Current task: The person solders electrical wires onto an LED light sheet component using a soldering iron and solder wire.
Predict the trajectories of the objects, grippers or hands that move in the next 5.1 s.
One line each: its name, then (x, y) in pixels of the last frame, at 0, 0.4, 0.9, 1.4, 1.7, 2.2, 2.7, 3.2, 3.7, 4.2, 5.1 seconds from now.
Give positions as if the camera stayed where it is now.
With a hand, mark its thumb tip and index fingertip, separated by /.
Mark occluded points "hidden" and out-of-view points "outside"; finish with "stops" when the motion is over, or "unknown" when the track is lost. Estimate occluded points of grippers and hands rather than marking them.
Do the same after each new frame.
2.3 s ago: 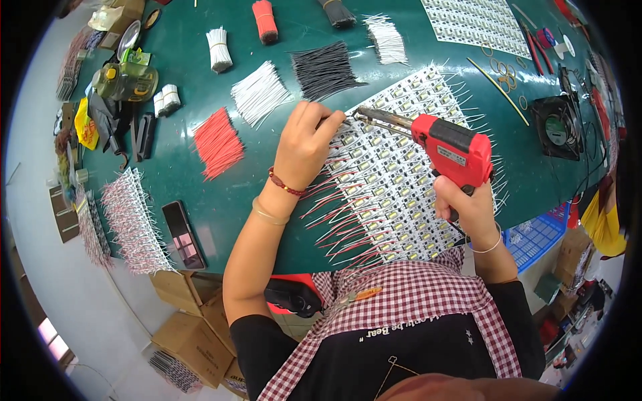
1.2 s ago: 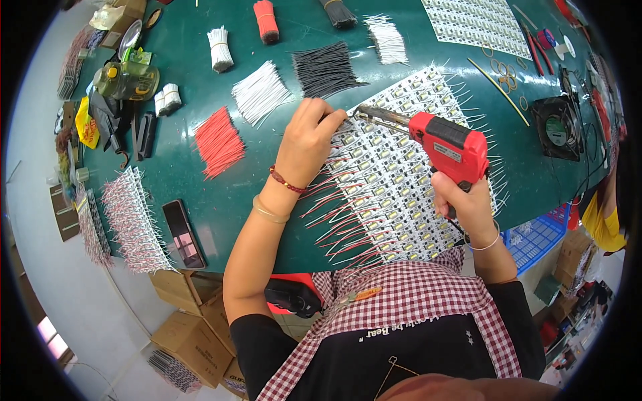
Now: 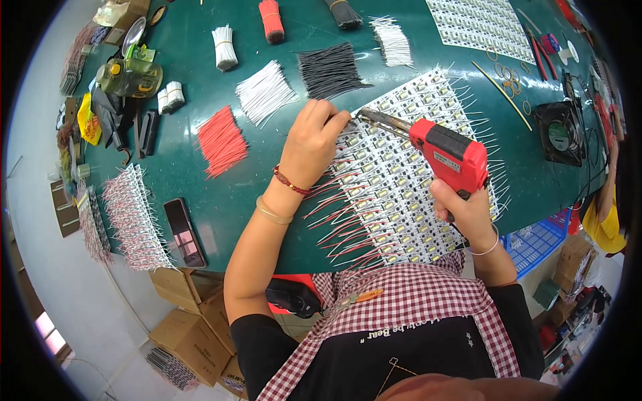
red soldering gun: (446, 153) (448, 152) (457, 153) (468, 155) (465, 160) (469, 153) (487, 152) (468, 159) (465, 163) (458, 169) (455, 174)
small bunch of black wires: (332, 117) (333, 117) (333, 117) (337, 115) (341, 117) (344, 119) (348, 93) (354, 128) (345, 129) (344, 130) (351, 128)
right hand: (429, 184)/(432, 178) (429, 185)/(432, 179) (436, 185)/(438, 172) (448, 186)/(443, 172) (448, 189)/(444, 175) (450, 183)/(450, 183) (466, 181)/(458, 168) (454, 187)/(449, 191) (446, 192)/(445, 192) (439, 197)/(441, 188) (434, 203)/(437, 192)

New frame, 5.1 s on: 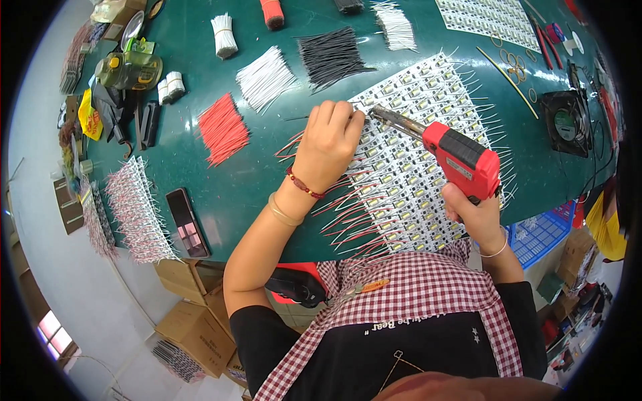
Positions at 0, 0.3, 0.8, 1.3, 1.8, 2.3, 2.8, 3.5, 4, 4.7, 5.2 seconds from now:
red soldering gun: (460, 159) (460, 160) (460, 160) (477, 156) (477, 168) (468, 177) (475, 175) (484, 175) (605, 211) (602, 201) (471, 174)
small bunch of black wires: (353, 112) hidden hidden hidden (356, 128) (359, 128) hidden hidden hidden (351, 128) (355, 129)
left hand: (349, 127)/(359, 114) (350, 129)/(359, 115) (351, 129)/(359, 115) (351, 129)/(360, 115) (354, 141)/(368, 128) (356, 141)/(369, 129) (360, 141)/(368, 130) (358, 142)/(367, 131) (363, 143)/(365, 135) (352, 137)/(365, 128) (350, 141)/(367, 129)
right hand: (440, 189)/(443, 178) (442, 187)/(445, 178) (441, 188)/(445, 179) (456, 184)/(452, 173) (457, 196)/(455, 196) (445, 208)/(450, 190) (455, 199)/(453, 200) (457, 201)/(457, 189) (594, 213)/(589, 185) (589, 202)/(586, 179) (451, 200)/(449, 188)

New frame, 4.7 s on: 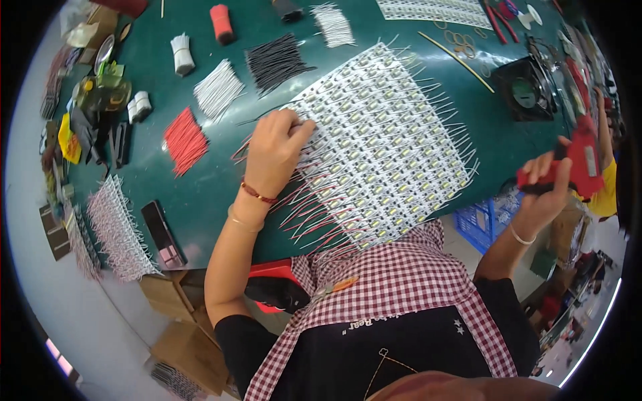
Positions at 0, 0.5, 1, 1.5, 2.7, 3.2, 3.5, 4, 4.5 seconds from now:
red soldering gun: (582, 158) (427, 153) (437, 156) (455, 146) (429, 113) (474, 115) (476, 121) (481, 125) (485, 128)
small bunch of black wires: (299, 124) (302, 125) (304, 124) (295, 121) (326, 153) (344, 174) (343, 176) (341, 177) (351, 191)
left hand: (301, 134)/(312, 123) (300, 138)/(313, 123) (302, 136)/(313, 123) (280, 132)/(289, 118) (325, 159)/(326, 156) (330, 179)/(336, 172) (333, 186)/(336, 177) (333, 185)/(335, 174) (340, 196)/(344, 186)
right hand: (567, 162)/(560, 140) (409, 182)/(406, 171) (413, 187)/(411, 171) (425, 179)/(423, 170) (388, 156)/(393, 143) (432, 148)/(438, 117) (436, 154)/(441, 123) unknown

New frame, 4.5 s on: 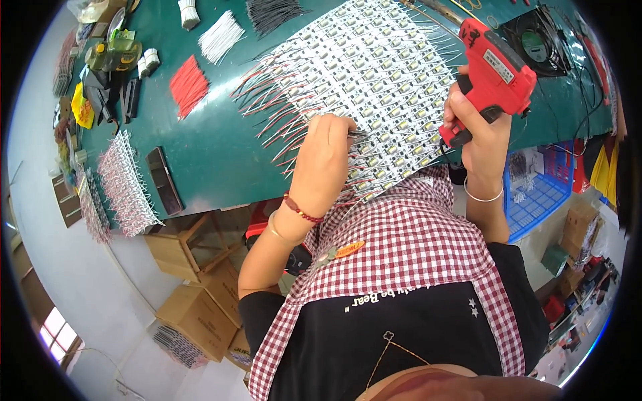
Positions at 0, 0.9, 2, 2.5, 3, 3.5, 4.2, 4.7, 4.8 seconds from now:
red soldering gun: (497, 69) (491, 69) (412, 77) (452, 80) (395, 101) (381, 64) (406, 85) (407, 85) (401, 89)
small bunch of black wires: (356, 133) (355, 136) (362, 134) (344, 116) (344, 119) (382, 125) (388, 133) (382, 139) (379, 131)
left hand: (344, 140)/(348, 127) (343, 141)/(349, 124) (362, 141)/(356, 117) (344, 122)/(346, 114) (329, 104)/(346, 100) (388, 127)/(397, 135) (389, 136)/(388, 134) (378, 143)/(376, 137) (376, 140)/(376, 134)
right hand: (456, 93)/(461, 68) (453, 92)/(456, 70) (384, 133)/(383, 108) (401, 116)/(405, 101) (371, 129)/(380, 102) (372, 104)/(379, 81) (386, 135)/(392, 119) (385, 141)/(390, 125) (383, 143)/(388, 120)

